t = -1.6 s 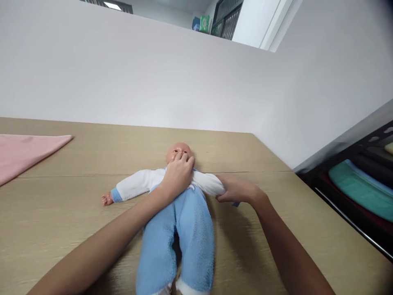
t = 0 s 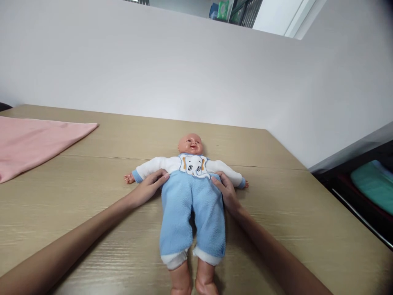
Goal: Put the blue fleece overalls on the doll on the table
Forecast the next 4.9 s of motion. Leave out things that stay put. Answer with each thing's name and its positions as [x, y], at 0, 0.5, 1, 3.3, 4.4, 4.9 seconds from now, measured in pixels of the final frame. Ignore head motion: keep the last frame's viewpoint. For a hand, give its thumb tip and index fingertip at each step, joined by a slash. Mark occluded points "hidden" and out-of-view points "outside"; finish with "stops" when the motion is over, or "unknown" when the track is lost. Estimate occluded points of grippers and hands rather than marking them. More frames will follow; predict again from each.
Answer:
baby doll in white shirt: [193, 175] [192, 174] [191, 171] [161, 154] hidden hidden
blue fleece overalls: [193, 205] [191, 203] [190, 203] [155, 193] [153, 190] [150, 192]
left hand: [170, 174]/[167, 182] [168, 171]/[166, 175] [222, 182]/[220, 166] unknown
right hand: [212, 177]/[213, 181] [222, 180]/[224, 180] unknown

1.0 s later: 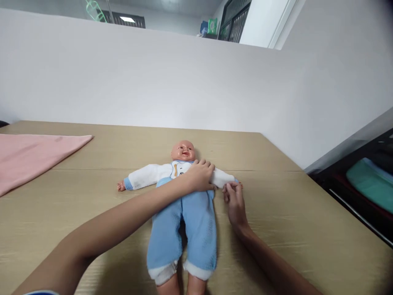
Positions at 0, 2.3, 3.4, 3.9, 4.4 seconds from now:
baby doll in white shirt: [183, 179] [150, 163] hidden hidden [150, 165]
blue fleece overalls: [183, 211] [143, 203] [143, 201] [140, 202] [137, 201]

